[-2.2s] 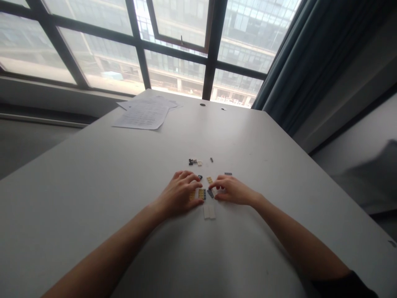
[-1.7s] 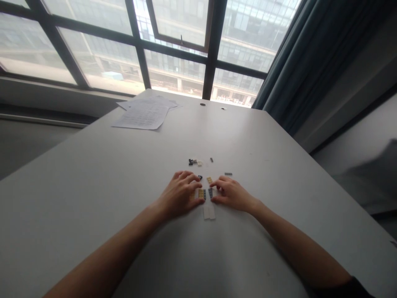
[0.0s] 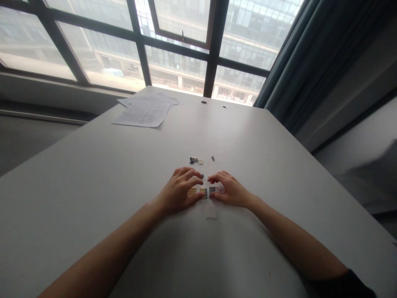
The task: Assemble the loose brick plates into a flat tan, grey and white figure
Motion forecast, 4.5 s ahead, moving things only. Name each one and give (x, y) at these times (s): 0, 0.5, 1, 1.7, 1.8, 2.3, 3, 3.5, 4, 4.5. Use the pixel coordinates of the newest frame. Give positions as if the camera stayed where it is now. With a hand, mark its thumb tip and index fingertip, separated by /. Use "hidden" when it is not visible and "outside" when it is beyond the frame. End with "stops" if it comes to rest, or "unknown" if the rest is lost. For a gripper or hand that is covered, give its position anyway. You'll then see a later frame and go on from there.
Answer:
left hand: (203, 194)/(203, 187) (211, 206)/(214, 193) (208, 201)/(207, 188) (207, 198)/(205, 189) (207, 198)/(206, 189) (207, 198)/(206, 189) (194, 176)/(190, 169) (193, 176)/(190, 171) (191, 175)/(188, 169) (192, 190)/(190, 180)
right hand: (212, 195)/(208, 183) (221, 198)/(216, 195) (219, 201)/(214, 195) (217, 202)/(211, 194) (218, 199)/(213, 189) (217, 197)/(214, 189) (226, 200)/(223, 191) (221, 197)/(218, 189) (222, 194)/(220, 184) (220, 207)/(217, 195)

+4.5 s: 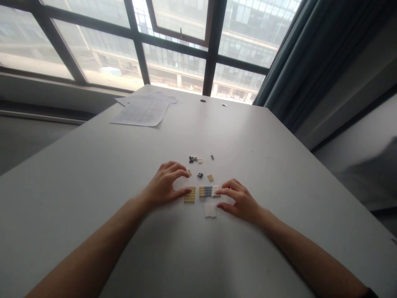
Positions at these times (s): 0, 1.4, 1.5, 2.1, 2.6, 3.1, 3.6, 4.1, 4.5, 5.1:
smooth white tile: (210, 210) (210, 210) (210, 210) (210, 210) (212, 208) (217, 202) stops
short grey plate: (212, 157) (212, 157) (212, 157) (212, 157) (212, 157) (212, 157) (212, 157) (212, 157) (212, 157) (216, 166)
left hand: (190, 189)/(189, 179) (195, 202)/(193, 186) (194, 200)/(192, 185) (202, 219)/(196, 205) (209, 239)/(208, 217) (214, 231)/(212, 207) (214, 231)/(213, 205) (186, 174)/(186, 168) (183, 167)/(183, 163) (189, 173)/(193, 172)
right hand: (218, 205)/(215, 194) (216, 209)/(213, 197) (213, 216)/(211, 199) (216, 214)/(214, 200) (219, 222)/(216, 212) (223, 213)/(221, 206) (223, 212)/(222, 204) (230, 198)/(226, 192) (221, 166)/(218, 157) (217, 170)/(214, 167)

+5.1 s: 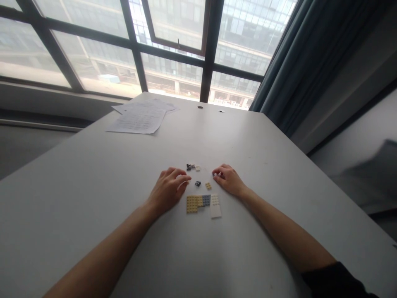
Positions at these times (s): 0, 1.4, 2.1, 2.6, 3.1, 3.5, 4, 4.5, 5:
short grey plate: (214, 174) (205, 176) (212, 181) (212, 181) (212, 184) (212, 186) (209, 189) stops
short grey plate: (193, 166) hidden (200, 181) (202, 182) (204, 184) (208, 186) (207, 189) stops
left hand: (187, 182)/(191, 180) (194, 167)/(193, 168) (199, 176)/(195, 178) (204, 183)/(200, 182) (203, 183)/(204, 182) (207, 186)/(208, 186) (206, 186)/(208, 188) (205, 187)/(206, 189) (203, 188)/(204, 190)
right hand: (215, 177)/(212, 174) (206, 179)/(204, 177) (218, 180)/(213, 175) (216, 181)/(211, 181) (214, 181)/(214, 181) (214, 185)/(211, 184) (211, 188)/(209, 187) stops

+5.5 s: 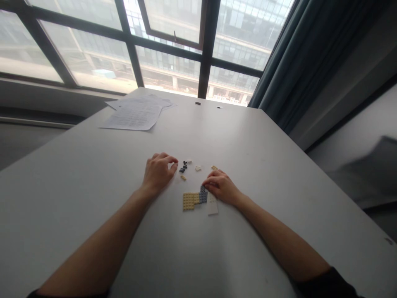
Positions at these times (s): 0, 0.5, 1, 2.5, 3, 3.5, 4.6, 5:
dark square brick: (182, 170) (182, 169) (192, 167) (203, 180) (203, 178) (202, 180) (202, 184) (202, 184)
left hand: (177, 163)/(178, 163) (183, 169)/(181, 169) (191, 168)/(194, 166) (194, 174)/(194, 176) (193, 174)/(193, 176) (193, 174)/(192, 176) (175, 160)/(176, 159) (183, 168)/(185, 169)
right hand: (205, 186)/(202, 185) (207, 183)/(203, 182) (209, 175)/(206, 174) (205, 174)/(199, 176) (207, 179)/(200, 178) (206, 180)/(201, 180) (206, 181)/(201, 179) (206, 175)/(202, 173)

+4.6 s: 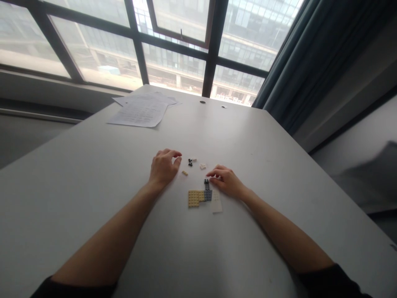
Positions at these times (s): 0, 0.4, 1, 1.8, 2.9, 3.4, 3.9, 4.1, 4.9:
tiny dark piece: (190, 165) (189, 165) (195, 169) (203, 174) (204, 177) stops
tiny dark piece: (190, 160) (190, 160) (199, 167) (211, 177) stops
small white piece: (203, 166) (203, 166) (203, 166) (203, 166) (203, 166) (203, 166) (203, 166) (208, 165) (216, 184)
left hand: (181, 158)/(182, 156) (189, 166)/(190, 166) (187, 169)/(190, 169) (196, 175)/(204, 173) (198, 179)/(205, 179) (198, 177)/(204, 178) (179, 163)/(183, 162) (181, 164)/(183, 164) (182, 165)/(184, 166)
right hand: (211, 179)/(206, 178) (211, 173)/(207, 171) (189, 160)/(189, 162) (213, 176)/(209, 173) (211, 177)/(208, 177) (211, 176)/(209, 176) (215, 166)/(214, 165) (204, 164)/(210, 166) (222, 185)/(215, 187)

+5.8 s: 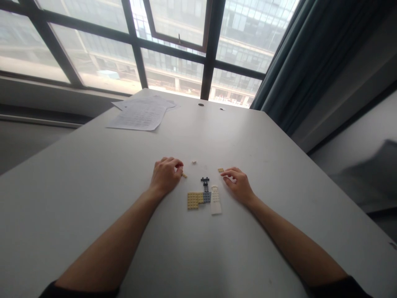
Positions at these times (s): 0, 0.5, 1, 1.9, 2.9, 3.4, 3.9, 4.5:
large tan plate: (192, 201) (192, 201) (192, 201) (192, 201) (191, 201) (184, 204) stops
small tan plate: (221, 171) (224, 177) (224, 180) (203, 166) (182, 184) (180, 182) (180, 184) (184, 187)
left hand: (181, 167)/(183, 167) (181, 167)/(183, 167) (181, 167)/(183, 167) (204, 173)/(201, 167) (182, 188)/(182, 181) (180, 186)/(180, 179) (180, 188)/(181, 182) (184, 192)/(186, 185)
right hand: (225, 178)/(220, 176) (225, 178)/(223, 178) (226, 180)/(223, 180) (204, 168)/(205, 166) (193, 223)/(192, 205) (193, 222)/(192, 204) (194, 222)/(194, 207) (194, 222)/(191, 210)

